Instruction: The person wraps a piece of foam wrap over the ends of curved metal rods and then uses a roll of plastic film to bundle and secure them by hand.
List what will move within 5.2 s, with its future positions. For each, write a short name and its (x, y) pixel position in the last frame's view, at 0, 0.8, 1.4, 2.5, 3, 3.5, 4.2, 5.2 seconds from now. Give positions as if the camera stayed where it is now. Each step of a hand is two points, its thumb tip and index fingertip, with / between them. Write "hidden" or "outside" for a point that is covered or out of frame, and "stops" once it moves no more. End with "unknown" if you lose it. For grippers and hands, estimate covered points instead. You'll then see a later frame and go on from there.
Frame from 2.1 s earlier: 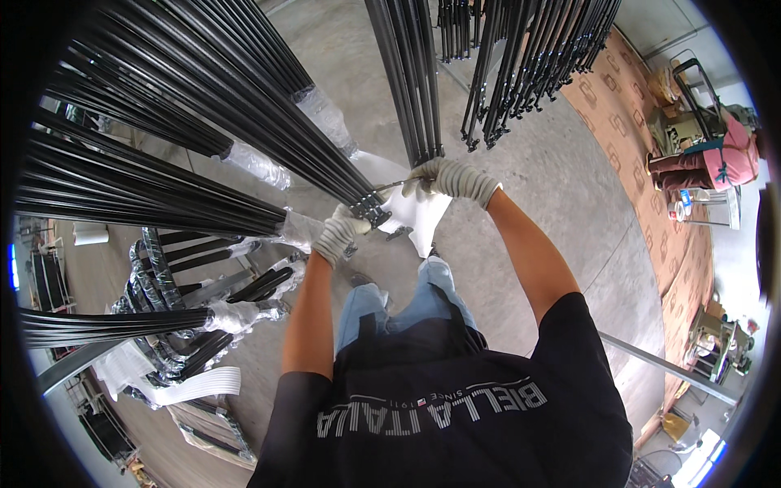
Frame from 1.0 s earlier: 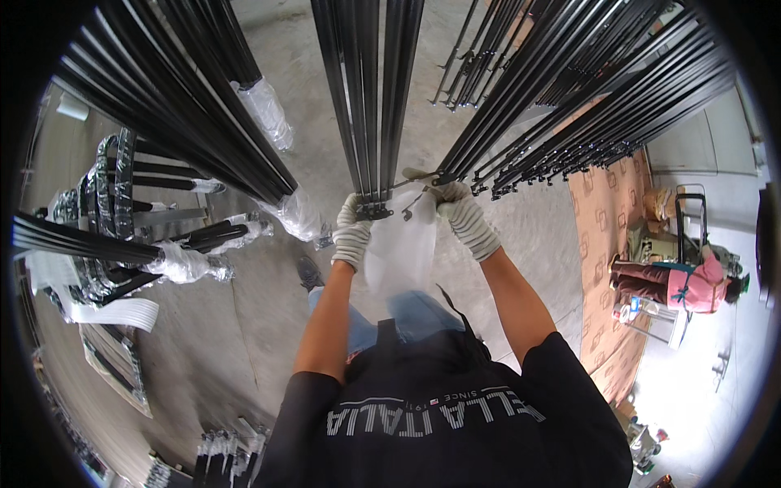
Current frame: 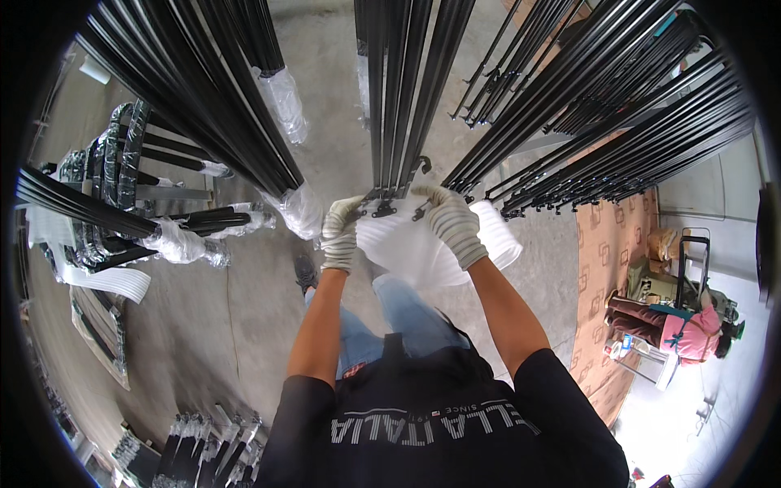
white foam wrap strip: (421, 250) (423, 224) (409, 229) (414, 232) (412, 240) (417, 240) (417, 239) (412, 216)
bundle of curved black metal rods: (409, 85) (403, 63) (360, 36) (274, 6) (262, 20) (258, 32) (257, 13) outside
left hand: (355, 216)/(364, 200) (371, 200)/(380, 193) (369, 188)/(370, 165) (400, 184)/(397, 176) (395, 194)/(397, 187) (389, 200)/(395, 188) (397, 189)/(398, 181) (390, 135)/(391, 145)
right hand: (431, 204)/(420, 188) (444, 196)/(445, 173) (435, 201)/(430, 184) (402, 195)/(405, 193) (416, 196)/(402, 194) (423, 200)/(413, 195) (400, 181)/(406, 189) (398, 140)/(389, 156)

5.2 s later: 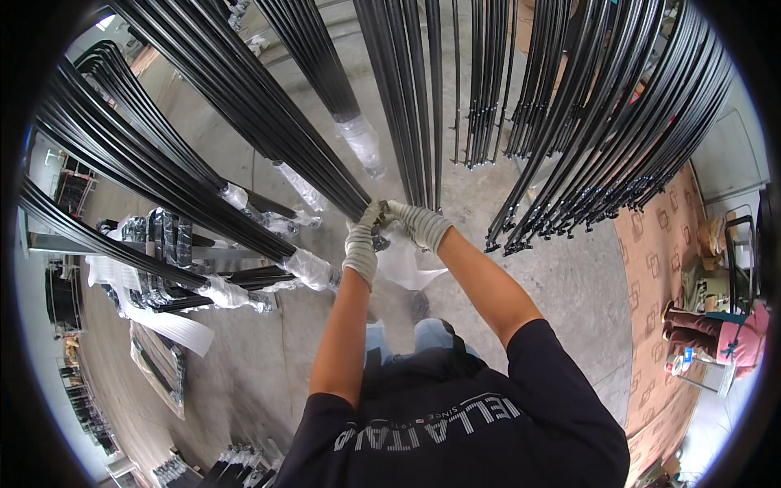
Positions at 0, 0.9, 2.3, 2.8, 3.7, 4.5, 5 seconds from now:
white foam wrap strip: (405, 264) (439, 263) (395, 284) (389, 276) (409, 260) (421, 253) (424, 260)
bundle of curved black metal rods: (250, 98) (217, 119) (224, 146) (221, 141) (275, 134) (301, 138) (314, 138)
left hand: (374, 200)/(379, 207) (374, 226)/(381, 219) (358, 261)/(363, 259) (359, 252)/(365, 243) (399, 235)/(394, 232) (405, 239)/(400, 239) (401, 257)/(398, 258)
right hand: (385, 202)/(382, 215) (386, 226)/(388, 220) (396, 263)/(390, 253) (383, 250)/(379, 248) (394, 232)/(392, 224) (434, 241)/(437, 235) (446, 242)/(447, 235)

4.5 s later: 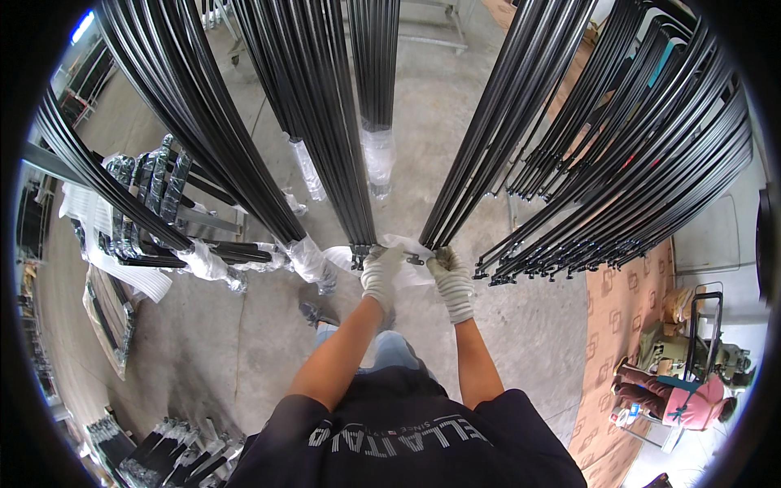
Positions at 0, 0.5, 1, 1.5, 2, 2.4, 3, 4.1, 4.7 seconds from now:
white foam wrap strip: (412, 266) (417, 274) (427, 265) (431, 268) (382, 254) (391, 264) (391, 275) (406, 299) (357, 308)
bundle of curved black metal rods: (320, 122) (332, 126) (355, 128) (319, 124) (319, 114) (313, 110) (307, 118) (340, 124) (313, 120)
left hand: (399, 249)/(393, 248) (391, 266)/(386, 266) (350, 253)/(352, 246) (338, 235)/(339, 235) (327, 236)/(328, 236) (338, 237)/(334, 236) (364, 248)/(358, 238) (390, 255)/(392, 245) (351, 262)/(348, 258)
right hand: (429, 257)/(433, 252) (448, 261)/(449, 255) (453, 268)/(456, 262) (382, 263)/(381, 245) (397, 233)/(398, 234) (392, 237)/(399, 242) (387, 243)/(397, 246) (406, 273)/(404, 255) (360, 269)/(360, 264)

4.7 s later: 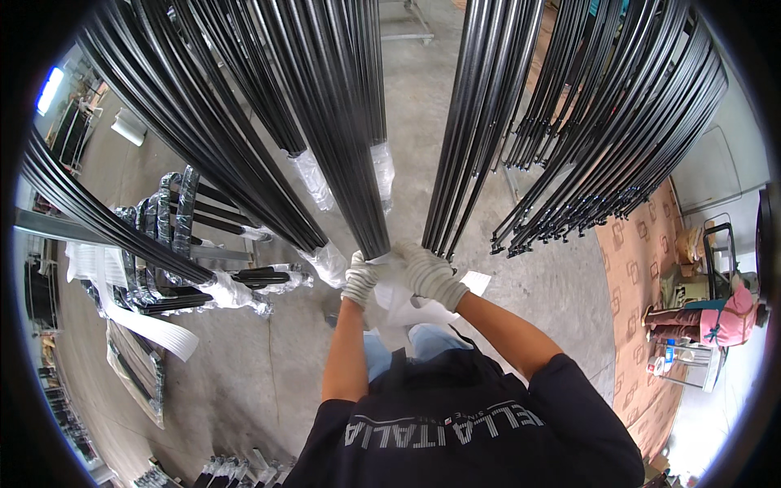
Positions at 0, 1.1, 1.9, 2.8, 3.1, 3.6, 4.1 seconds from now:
white foam wrap strip: (400, 299) (427, 287) (413, 267) (429, 311) (465, 304) (439, 301) (434, 283)
bundle of curved black metal rods: (330, 128) (320, 120) (318, 127) (324, 121) (315, 116) (279, 118) (269, 147)
left hand: (387, 257)/(383, 254) (425, 278)/(419, 265) (383, 256)/(378, 243) (450, 297)/(443, 284) (462, 294)/(456, 260) (419, 268)/(412, 252) (416, 270)/(421, 251)
right hand: (400, 261)/(399, 255) (395, 233)/(388, 224) (399, 268)/(394, 259) (421, 264)/(415, 248) (453, 259)/(435, 258) (430, 275)/(423, 257) (443, 314)/(439, 293)

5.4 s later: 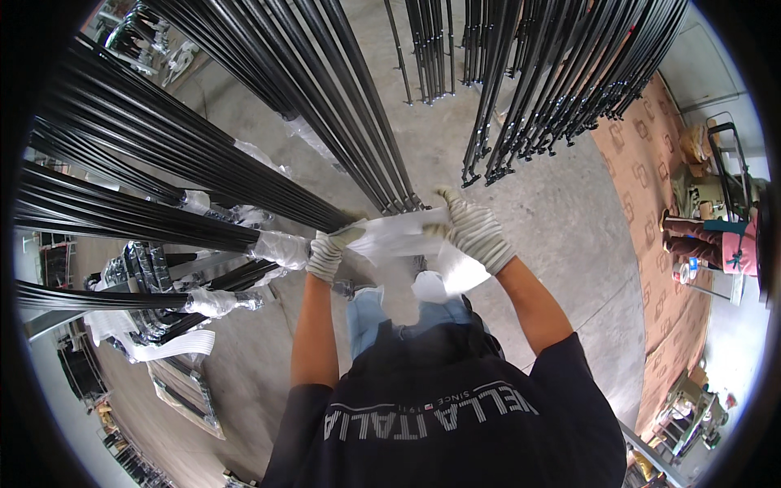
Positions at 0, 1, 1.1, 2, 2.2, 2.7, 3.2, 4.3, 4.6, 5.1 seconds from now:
white foam wrap strip: (405, 238) (399, 248) (400, 251) (380, 250) (381, 262) (383, 257) (385, 244) (405, 260) (418, 272) (433, 275)
bundle of curved black metal rods: (189, 146) (205, 170) (211, 173) (234, 180) stops
bundle of curved black metal rods: (317, 104) (317, 104) (317, 104) (292, 101) hidden hidden hidden (332, 165) (343, 172) (343, 167)
left hand: (362, 231)/(360, 218) (322, 213)/(358, 204) (325, 204)/(358, 198) (336, 183)/(356, 180) unknown
right hand: (430, 230)/(441, 194) (437, 242)/(426, 235) (442, 245)/(436, 241) (415, 235)/(422, 237) (417, 250)/(421, 250) (416, 229)/(420, 230) (407, 199)/(404, 199) (381, 202)/(375, 200) (382, 203)/(376, 197) (391, 198)/(387, 195)

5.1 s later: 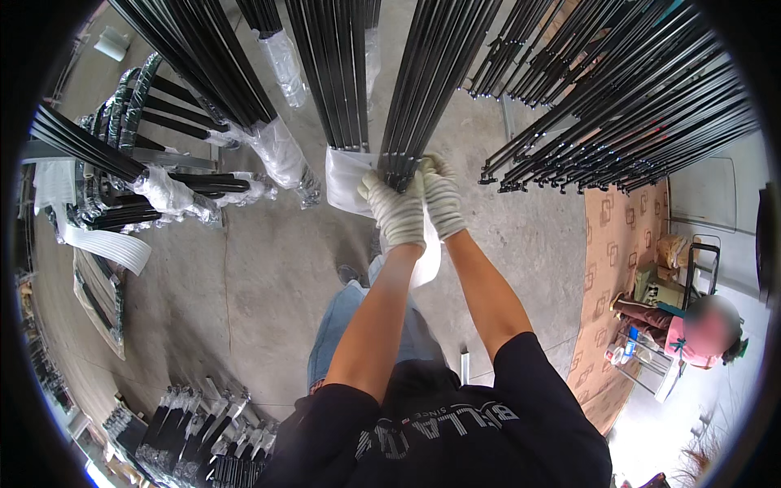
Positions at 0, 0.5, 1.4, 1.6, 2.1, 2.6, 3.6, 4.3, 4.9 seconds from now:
white foam wrap strip: (427, 254) (432, 206) (424, 204) (418, 205) (382, 211) (440, 195) (466, 90) (468, 164) (454, 171)
bundle of curved black metal rods: (332, 73) (332, 73) (359, 40) (367, 35) (356, 33) (368, 24) outside hidden hidden
bundle of curved black metal rods: (430, 85) (440, 72) (460, 50) (454, 47) (417, 34) (421, 32) outside outside outside
left hand: (424, 171)/(382, 170) (413, 181)/(382, 168) (382, 138)/(382, 126) (383, 139)/(382, 133) (390, 124)/(398, 114) (396, 151)/(392, 129) (401, 161)/(393, 135) (416, 159)/(414, 136) (405, 167)/(410, 142)
right hand: (419, 158)/(416, 153) (444, 146)/(438, 142) (451, 123)/(440, 123) (443, 125)/(429, 126) (416, 125)/(405, 118) (463, 160)/(453, 158) (390, 106)/(395, 101) unknown

